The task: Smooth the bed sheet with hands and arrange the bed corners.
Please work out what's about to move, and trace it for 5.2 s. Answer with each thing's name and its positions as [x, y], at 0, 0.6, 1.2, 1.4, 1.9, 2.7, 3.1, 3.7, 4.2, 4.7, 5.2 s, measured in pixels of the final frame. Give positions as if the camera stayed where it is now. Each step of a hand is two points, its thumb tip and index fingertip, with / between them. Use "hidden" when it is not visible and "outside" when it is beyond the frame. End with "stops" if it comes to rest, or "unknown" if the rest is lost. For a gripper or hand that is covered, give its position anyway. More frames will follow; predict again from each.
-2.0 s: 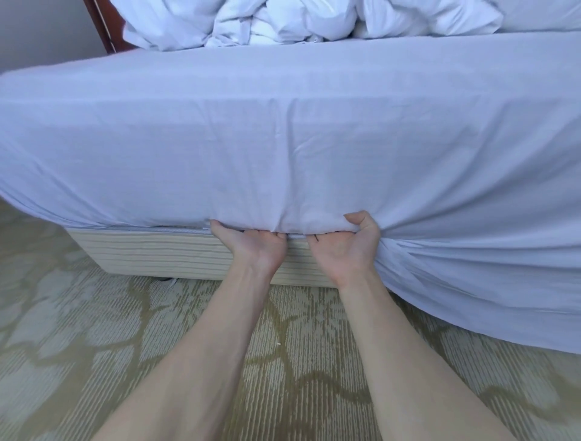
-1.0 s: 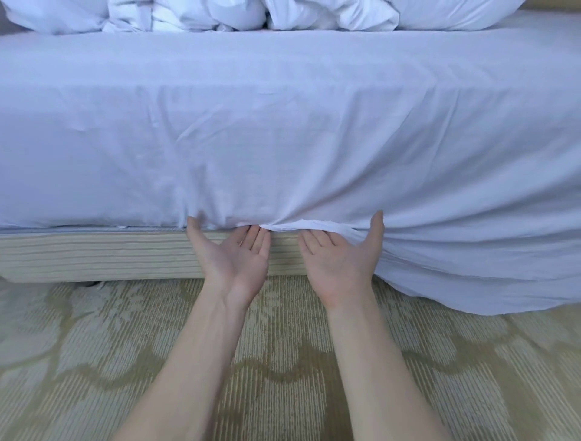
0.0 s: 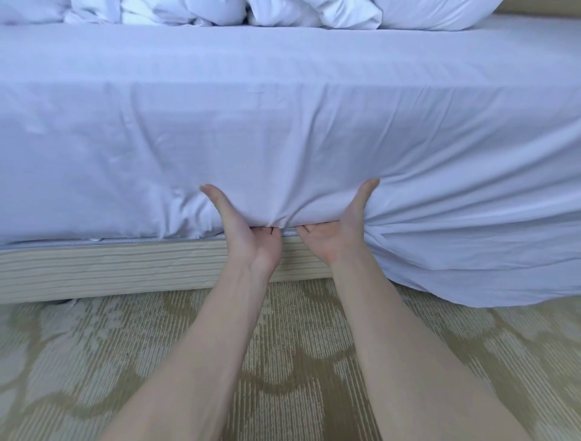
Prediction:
white bed sheet: [304, 141] [314, 147] [355, 119] [338, 131] [359, 146] [384, 137] [361, 140] [377, 143] [361, 149] [372, 132] [393, 123]
left hand: [206, 177]/[247, 173] [240, 181]/[281, 172] [251, 182]/[284, 204] [279, 209]/[295, 226] [332, 221]/[317, 243] [350, 212]/[343, 230] [366, 210]/[349, 228] [386, 203]/[379, 218] [327, 219]/[320, 242] [340, 226]/[344, 215] [347, 218]/[345, 209]
right hand: [369, 169]/[314, 185] [369, 163]/[326, 183] [390, 184]/[355, 214] [374, 213]/[356, 224] [399, 216]/[394, 230] [404, 199]/[397, 224] [399, 199]/[392, 229] [409, 208]/[410, 235] [413, 219]/[439, 240] [414, 213]/[413, 225] [446, 202]/[436, 210]

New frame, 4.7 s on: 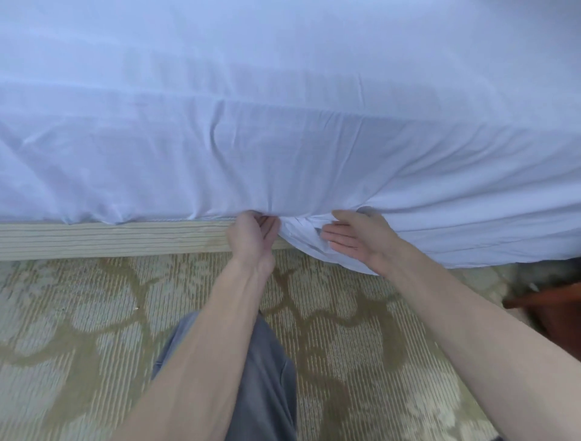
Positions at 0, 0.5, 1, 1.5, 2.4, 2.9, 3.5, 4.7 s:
white bed sheet: [304, 123] [324, 119] [325, 119] [330, 116] [336, 122] [350, 127] [337, 128] [350, 136]
left hand: [263, 218]/[267, 208] [269, 212]/[266, 205] [251, 202]/[266, 189] [257, 202]/[271, 191] [242, 203]/[277, 206] [255, 191]/[276, 174] [285, 216]/[307, 221] [278, 202]/[313, 189]
right hand: [331, 213]/[331, 221] [360, 207]/[352, 211] [368, 205]/[358, 204] [371, 200]/[360, 196] [371, 204]/[356, 200] [374, 201]/[362, 190] [360, 216]/[350, 214] [390, 200]/[365, 187]

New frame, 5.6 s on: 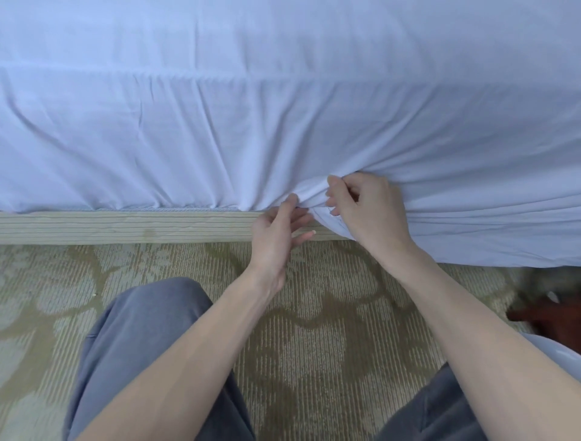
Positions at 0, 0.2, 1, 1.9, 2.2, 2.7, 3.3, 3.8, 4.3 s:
white bed sheet: [304, 118] [313, 113] [353, 101] [372, 106] [381, 105] [351, 99] [349, 95] [346, 90] [365, 95]
left hand: [295, 198]/[303, 206] [298, 209]/[307, 212] [314, 210]/[323, 211] [335, 213]/[346, 216] [340, 214]/[350, 217] [352, 212]/[365, 215] [315, 215]/[321, 209] [281, 196]/[318, 182] [270, 200]/[299, 203]
right hand: [335, 174]/[334, 200] [345, 180]/[347, 204] [349, 205]/[347, 207] [372, 213]/[359, 216] [373, 215]/[360, 218] [378, 212]/[369, 206] [381, 218]/[370, 216] [387, 196]/[371, 202] [409, 193]/[379, 201]

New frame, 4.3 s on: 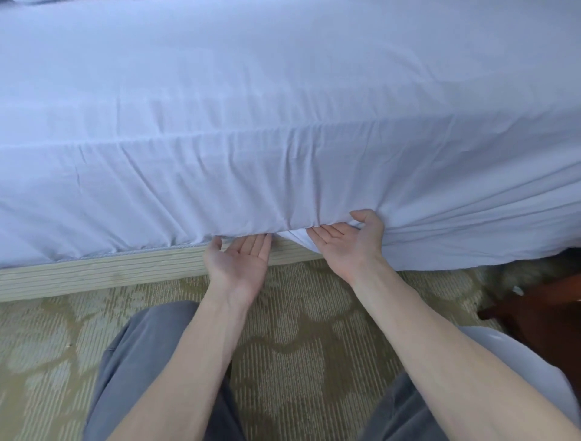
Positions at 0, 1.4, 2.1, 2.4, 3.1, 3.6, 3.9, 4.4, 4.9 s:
white bed sheet: [295, 132] [344, 127] [461, 128] [452, 135] [406, 156] [387, 158] [370, 158] [352, 141] [354, 128]
left hand: [223, 233]/[254, 231] [310, 244]/[318, 245] [437, 210]/[432, 217] [443, 218]/[451, 227] [358, 224]/[359, 224] [352, 226]/[356, 219] [336, 247]/[341, 238] [300, 213]/[324, 225] [286, 213]/[307, 203]
right hand: [345, 212]/[326, 221] [433, 234]/[430, 232] [509, 196]/[492, 202] [519, 210]/[508, 215] [430, 228]/[427, 242] [417, 221]/[411, 228] [415, 221]/[407, 227] [416, 215]/[398, 218] [430, 196]/[393, 205]

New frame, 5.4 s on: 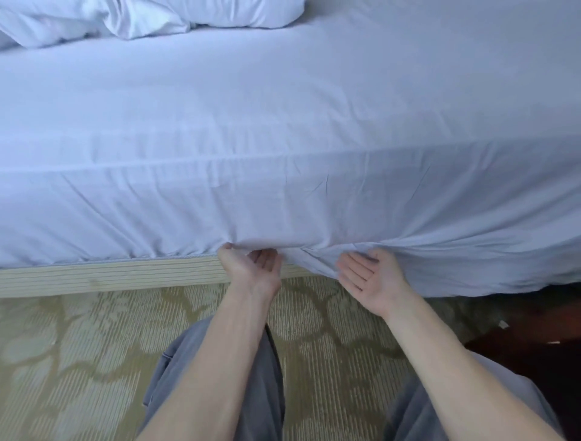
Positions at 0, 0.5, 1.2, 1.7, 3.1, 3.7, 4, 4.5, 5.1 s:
white bed sheet: [300, 150] [314, 157] [322, 157] [326, 160] [379, 158] [379, 154] [386, 149] [400, 148] [421, 151]
left hand: [235, 241]/[265, 238] [241, 237]/[274, 244] [245, 238]/[285, 249] [248, 229]/[286, 221] [314, 232]/[355, 232] [324, 223]/[352, 211] [323, 234]/[364, 222] [347, 223]/[376, 215] [368, 216]/[390, 204]
right hand: [360, 250]/[343, 256] [329, 253]/[317, 257] [318, 248]/[319, 244] [347, 233]/[329, 224] [411, 236]/[395, 239] [443, 221]/[407, 220] [456, 219]/[416, 222] [459, 219]/[427, 219] [471, 221]/[442, 211]

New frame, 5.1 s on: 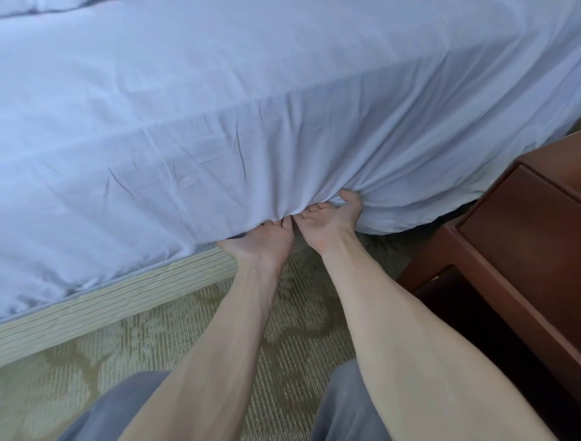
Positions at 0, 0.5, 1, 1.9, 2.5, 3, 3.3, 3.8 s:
white bed sheet: [263, 123] [259, 124] [262, 136] [256, 124] [283, 119] [283, 111] [307, 65] [332, 55]
left hand: [230, 206]/[256, 187] [264, 226]/[272, 227] [268, 223]/[271, 226] [280, 223]/[292, 213] [309, 209]/[306, 200] [333, 181]/[346, 182] [363, 95]/[368, 53] [384, 114]/[378, 21]
right hand: [332, 185]/[309, 182] [312, 205]/[309, 208] [320, 210]/[311, 211] [334, 186]/[313, 183] [366, 185]/[340, 188] [378, 186]/[342, 182] [380, 185]/[346, 188] [364, 181]/[351, 174]

